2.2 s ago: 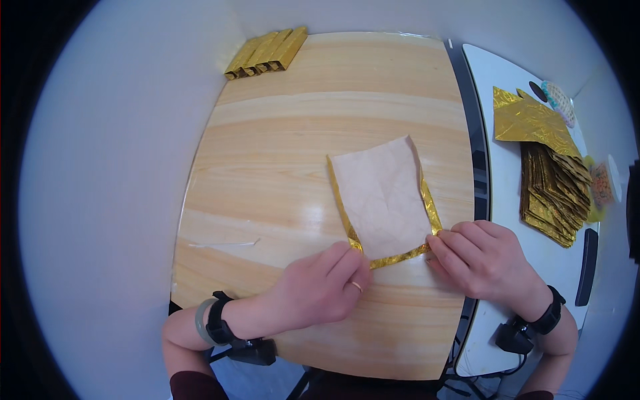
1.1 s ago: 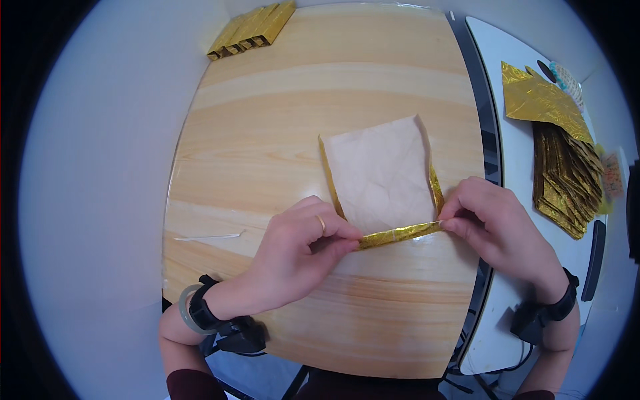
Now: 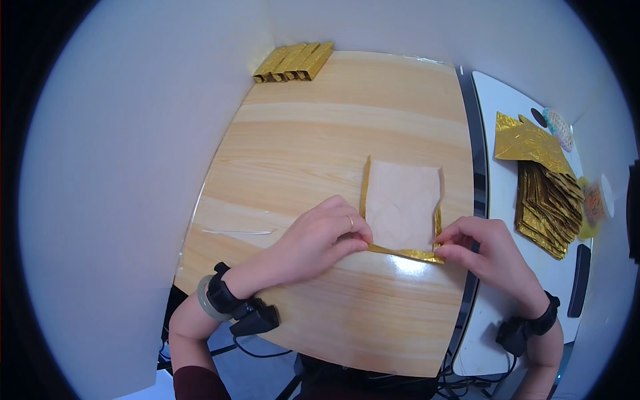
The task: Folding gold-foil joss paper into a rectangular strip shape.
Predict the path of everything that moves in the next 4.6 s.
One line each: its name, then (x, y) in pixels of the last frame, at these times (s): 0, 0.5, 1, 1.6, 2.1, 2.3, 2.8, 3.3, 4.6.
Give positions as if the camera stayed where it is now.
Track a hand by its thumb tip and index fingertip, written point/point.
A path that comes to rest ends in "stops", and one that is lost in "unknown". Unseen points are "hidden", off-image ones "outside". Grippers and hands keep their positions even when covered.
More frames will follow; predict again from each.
gold-foil joss paper sheet: (402, 208) (407, 210) (402, 202) (411, 221) (408, 225) stops
left hand: (360, 248)/(366, 240) (342, 194)/(353, 189) (383, 270)/(386, 255) (377, 255)/(378, 243) (364, 286)/(368, 266) (367, 292)/(370, 270) (373, 278)/(376, 265) (367, 279)/(370, 271) (360, 277)/(363, 262)
right hand: (450, 254)/(446, 243) (448, 245)/(442, 232) (442, 241)/(435, 229) (457, 253)/(445, 233) (451, 279)/(450, 271) (455, 277)/(453, 269) (456, 266)/(457, 259) (453, 273)/(447, 260) (457, 273)/(450, 263)

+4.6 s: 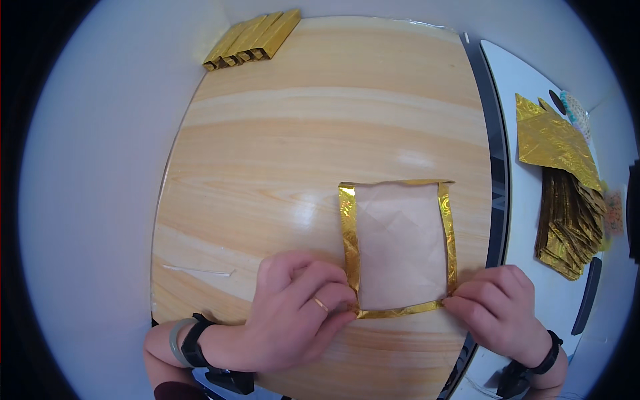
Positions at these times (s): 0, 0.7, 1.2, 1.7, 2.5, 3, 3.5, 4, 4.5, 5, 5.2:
gold-foil joss paper sheet: (399, 248) (405, 232) (408, 226) (404, 252) (409, 250) (410, 252) (409, 252) (411, 253) (412, 256) (391, 263) (387, 265)
left hand: (343, 314)/(345, 302) (332, 291)/(345, 280) (386, 315)/(404, 301) (330, 312)/(345, 307) (335, 316)/(349, 307) (342, 319)/(344, 310) (342, 316)/(341, 310) (339, 321)/(331, 312) (343, 330)/(374, 323) (342, 332)/(367, 327) (345, 331)/(378, 331)
right hand: (460, 306)/(453, 299) (462, 310)/(452, 291) (409, 310)/(413, 293) (463, 291)/(452, 284) (423, 316)/(414, 307) (427, 325)/(410, 304) (425, 314)/(419, 301) (416, 308)/(420, 299) (424, 315)/(418, 302) (437, 321)/(430, 307) (443, 319)/(436, 306)

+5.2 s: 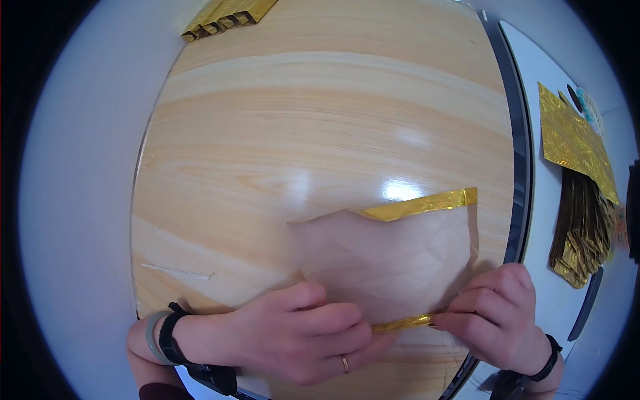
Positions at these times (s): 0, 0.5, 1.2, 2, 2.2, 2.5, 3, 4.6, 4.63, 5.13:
left hand: (341, 337)/(377, 339) (336, 336)/(389, 340) (347, 333)/(397, 330) (332, 332)/(383, 329) (336, 331)/(385, 327) (336, 332)/(386, 327) (336, 338)/(388, 335) (331, 338)/(368, 338) (332, 338)/(362, 339) (307, 342)/(325, 333)
right hand: (449, 328)/(443, 315) (450, 314)/(447, 318) (456, 314)/(457, 318) (472, 318)/(480, 306) (469, 316)/(473, 308) (466, 317)/(473, 308) (469, 316)/(472, 316) (471, 337)/(457, 316) (472, 337)/(458, 315) (478, 329)/(463, 305)

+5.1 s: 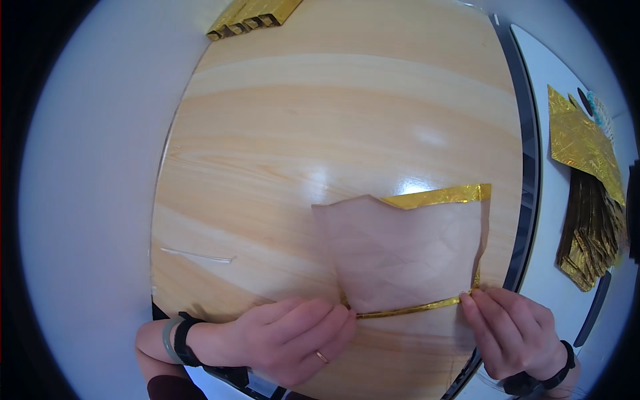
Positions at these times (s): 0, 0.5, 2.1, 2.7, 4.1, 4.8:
gold-foil joss paper sheet: (405, 253) (410, 246) (396, 277) (386, 273) (400, 275) (401, 274)
left hand: (325, 329)/(343, 320) (346, 307)/(351, 303) (343, 324)/(348, 317) (343, 323)/(338, 317) (326, 326)/(323, 325) (319, 322)/(318, 321)
right hand: (486, 321)/(473, 296) (472, 290)/(473, 282) (436, 311)/(426, 285) (437, 312)/(414, 277) (471, 327)/(465, 318) (462, 311)/(479, 305)

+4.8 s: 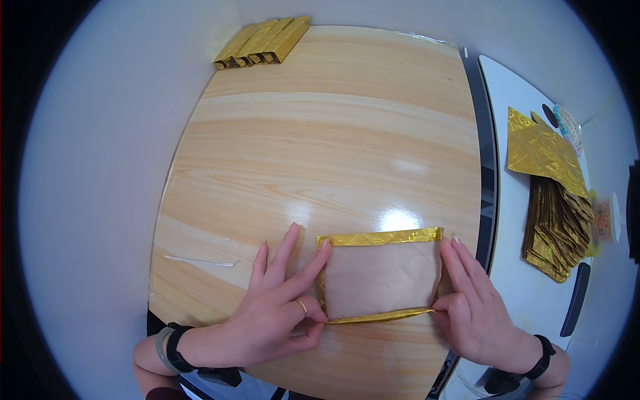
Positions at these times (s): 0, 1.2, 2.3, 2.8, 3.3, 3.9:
gold-foil joss paper sheet: (381, 277) (385, 263) (386, 270) (384, 287) (405, 282) (404, 285)
left hand: (308, 325)/(308, 322) (316, 252)/(317, 248) (320, 266)/(318, 252) (319, 277)/(327, 261) (333, 284)/(338, 271) (335, 295)/(334, 282)
right hand: (440, 308)/(454, 300) (451, 249)/(456, 246) (444, 249)/(449, 233) (445, 272)/(439, 253) (477, 288)/(480, 284) (483, 281)/(489, 285)

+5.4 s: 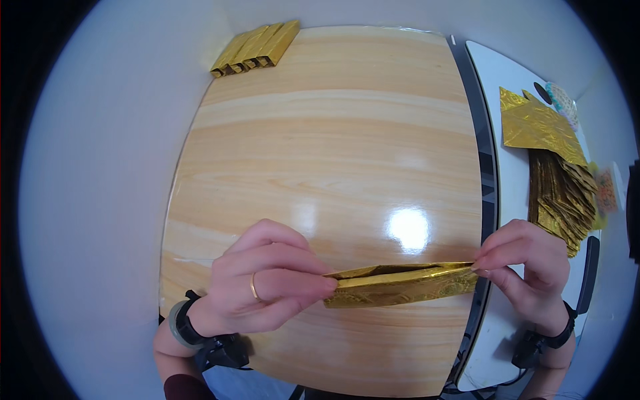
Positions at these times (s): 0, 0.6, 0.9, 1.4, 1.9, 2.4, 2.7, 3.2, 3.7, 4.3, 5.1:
gold-foil joss paper sheet: (402, 284) (394, 267) (390, 256) (388, 259) (389, 265) (391, 263) (381, 264) (399, 249) (397, 255) (390, 258) (384, 254)
left hand: (318, 283)/(325, 285) (320, 276)/(332, 272) (322, 288)/(346, 285) (337, 284)/(370, 282) (351, 291)/(364, 278) (364, 297)/(342, 285) (350, 299)/(336, 294) (377, 288)/(382, 276) (369, 285)/(412, 245) (366, 279)/(395, 228) (366, 290)/(416, 266)
right hand: (478, 270)/(479, 267) (476, 275)/(461, 261) (464, 272)/(446, 261) (447, 280)/(407, 275) (452, 289)/(417, 276) (458, 284)/(418, 276) (440, 289)/(402, 282) (450, 295)/(422, 268) (448, 294)/(427, 270) (448, 285)/(428, 260) (445, 277)/(427, 232)

